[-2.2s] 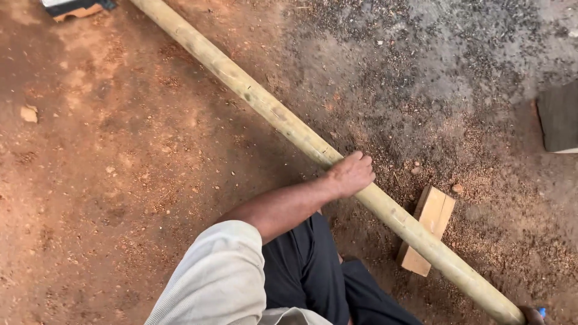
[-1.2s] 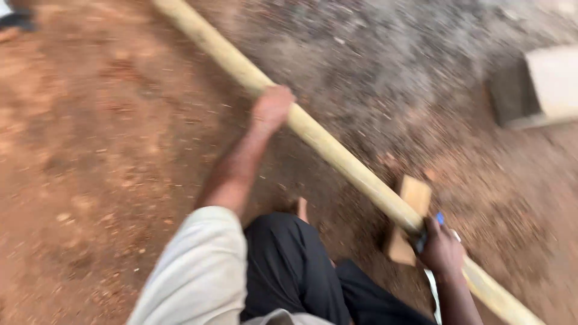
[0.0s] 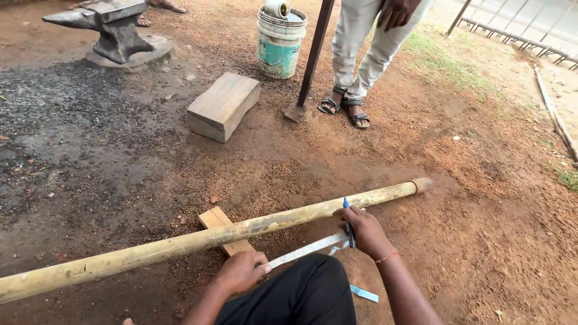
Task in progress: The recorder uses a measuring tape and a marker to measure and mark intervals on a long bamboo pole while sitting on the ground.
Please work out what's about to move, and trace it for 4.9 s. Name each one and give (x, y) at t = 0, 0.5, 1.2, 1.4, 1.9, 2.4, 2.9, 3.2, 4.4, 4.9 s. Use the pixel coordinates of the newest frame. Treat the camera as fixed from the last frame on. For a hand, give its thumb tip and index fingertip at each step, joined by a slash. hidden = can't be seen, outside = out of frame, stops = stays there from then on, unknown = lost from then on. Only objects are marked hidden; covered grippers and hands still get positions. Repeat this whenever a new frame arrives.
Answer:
white and blue measuring tape: (307, 250) (265, 268) (197, 249) (165, 270) (177, 259) (195, 256) (193, 254) (195, 254) (191, 257) (185, 250)
black marker with blue tip: (349, 226) (282, 257) (221, 245) (193, 261) (204, 255) (213, 254) (215, 256) (218, 256) (212, 257) (225, 255)
left hand: (269, 270)/(264, 272) (256, 274)/(252, 273) (182, 251)/(184, 252) (150, 275)/(153, 275) (160, 263)/(162, 266) (183, 252)/(183, 252) (176, 251)/(176, 253) (178, 250)/(178, 250) (176, 253)/(178, 247) (153, 249)/(152, 246)
right hand: (340, 227)/(337, 216) (270, 268)/(269, 258) (215, 234)/(210, 237) (180, 272)/(178, 260) (196, 244)/(193, 249) (202, 261)/(200, 249) (204, 263)/(204, 251) (205, 254)/(207, 247) (199, 262)/(201, 251) (207, 261)/(210, 252)

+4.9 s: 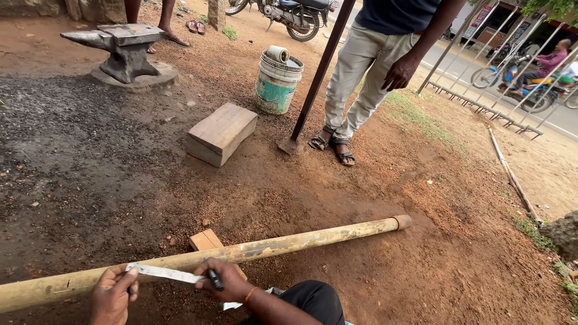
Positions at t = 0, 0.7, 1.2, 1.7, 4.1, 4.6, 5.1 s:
white and blue measuring tape: (172, 274) (271, 253) (236, 293) (199, 308) (223, 285) (198, 274) (130, 281)
black marker with blue tip: (215, 278) (398, 239) (285, 255) (203, 287) hidden (200, 248) (155, 267)
left hand: (135, 272)/(134, 269) (145, 266)/(144, 261) (173, 280)/(173, 276) (172, 280)/(174, 279) (168, 276)/(168, 275) (166, 269)/(164, 268) (107, 280)/(108, 284)
right hand: (197, 284)/(200, 276) (380, 241)/(386, 234) (278, 251)/(277, 247) (190, 292)/(188, 283) (434, 138)/(427, 144) (182, 255)/(183, 244) (138, 282)/(135, 272)

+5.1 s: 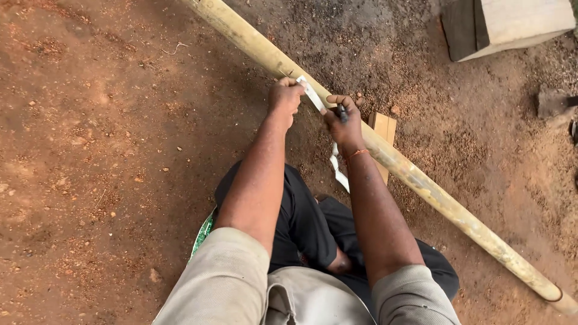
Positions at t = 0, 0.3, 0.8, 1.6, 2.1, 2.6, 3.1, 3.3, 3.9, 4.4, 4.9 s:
white and blue measuring tape: (319, 104) (313, 103) (317, 106) (343, 111) (339, 108) (338, 110) (343, 115) (346, 115) (351, 121) (341, 111) (343, 111)
black marker with blue tip: (342, 113) (336, 114) (344, 118) (401, 149) (385, 149) (382, 153) (381, 151) (381, 151) (379, 151) (376, 147) (393, 117)
left hand: (307, 86)/(304, 90) (296, 87)/(294, 92) (296, 85)/(293, 92) (288, 69)/(285, 77) (290, 73)/(287, 78) (291, 73)/(283, 74) (314, 88)/(293, 69) (331, 102)/(296, 71) (331, 115)/(332, 106) (335, 124)/(357, 118) (333, 121)/(358, 118)
right hand: (324, 111)/(328, 101) (322, 114)/(327, 102) (331, 114)/(334, 103) (393, 147)/(397, 139) (389, 147)/(377, 134) (382, 152)/(373, 135) (382, 148)/(372, 135) (384, 149)/(372, 135) (380, 149)/(370, 136) (377, 143)/(371, 132) (375, 119)/(375, 116)

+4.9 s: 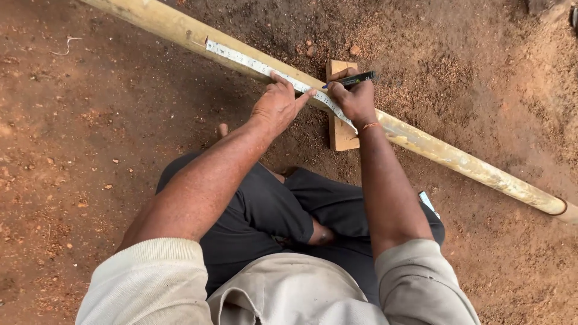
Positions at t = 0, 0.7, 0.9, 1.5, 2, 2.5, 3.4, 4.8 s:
white and blue measuring tape: (294, 84) (306, 106) (317, 137) (324, 147) (327, 147) (340, 155) (363, 165) (323, 179)
black marker with blue tip: (350, 79) (355, 95) (345, 101) (341, 108) (347, 110) (371, 155) (397, 168) (372, 180)
left hand: (285, 99)/(313, 88) (287, 100)/(287, 87) (294, 147)/(287, 146) (295, 165)/(295, 164) (299, 167)/(300, 165) (326, 150)/(326, 129) (58, 75)/(10, 24) (301, 181)/(300, 177)
right hand: (331, 86)/(331, 82) (335, 95)/(337, 89) (327, 101)/(328, 96) (320, 107)/(325, 102) (328, 106)/(331, 106) (355, 151)/(356, 140) (384, 163)/(389, 161) (358, 172)/(360, 164)

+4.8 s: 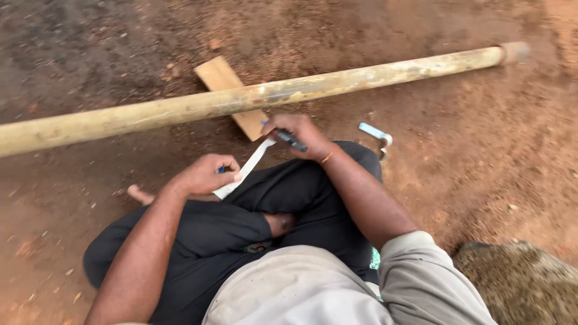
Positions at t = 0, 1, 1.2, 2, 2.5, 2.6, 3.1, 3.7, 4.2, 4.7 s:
white and blue measuring tape: (250, 164) (243, 97) (242, 98) (256, 95) (236, 99) (239, 98) (248, 94) (248, 92) stops
black marker with blue tip: (286, 137) (290, 87) (286, 88) (295, 87) (291, 87) (292, 87) (311, 77) (316, 64) (308, 94) (306, 92)
left hand: (239, 178)/(238, 174) (200, 105)/(203, 100) (197, 106)/(199, 101) (196, 107)/(197, 104) (270, 105)/(265, 101) (273, 109)/(268, 103) (272, 107)/(275, 88) (268, 108)/(279, 86) stops
right hand: (271, 139)/(264, 132) (277, 87)/(274, 77) (274, 88)/(270, 77) (289, 89)/(284, 78) (286, 92)/(283, 77) (287, 91)/(284, 76) (301, 84)/(300, 69) (298, 68)/(298, 53) (296, 97)/(300, 87) (294, 95)/(298, 87)

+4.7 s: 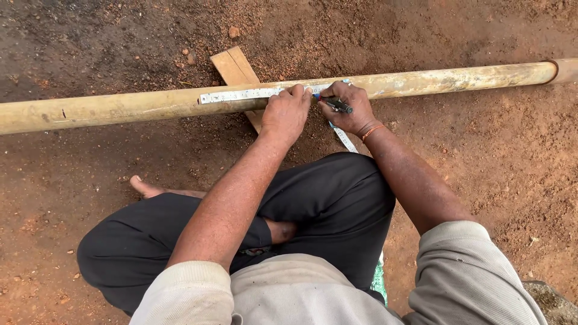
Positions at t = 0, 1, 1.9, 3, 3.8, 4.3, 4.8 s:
long bamboo pole: (253, 97) (253, 97) (253, 97) (141, 103) (66, 108) (163, 128) (163, 128)
white and blue measuring tape: (271, 92) (300, 124) (274, 157) (365, 107) (323, 133) (393, 195) (313, 185)
black marker with blue tip: (333, 103) (340, 95) (348, 91) (385, 61) (305, 84) (286, 154) (411, 171)
left hand: (293, 113)/(305, 88) (279, 137)/(280, 135) (258, 180)/(253, 178) (140, 102)/(157, 108) (78, 102)/(74, 117) (220, 142)/(219, 120) (255, 201)/(253, 194)
right hand: (321, 105)/(325, 97) (326, 98)/(328, 91) (326, 94)/(329, 88) (377, 69)/(370, 55) (302, 119)/(299, 92) (272, 162)/(264, 152) (378, 177)/(381, 164)

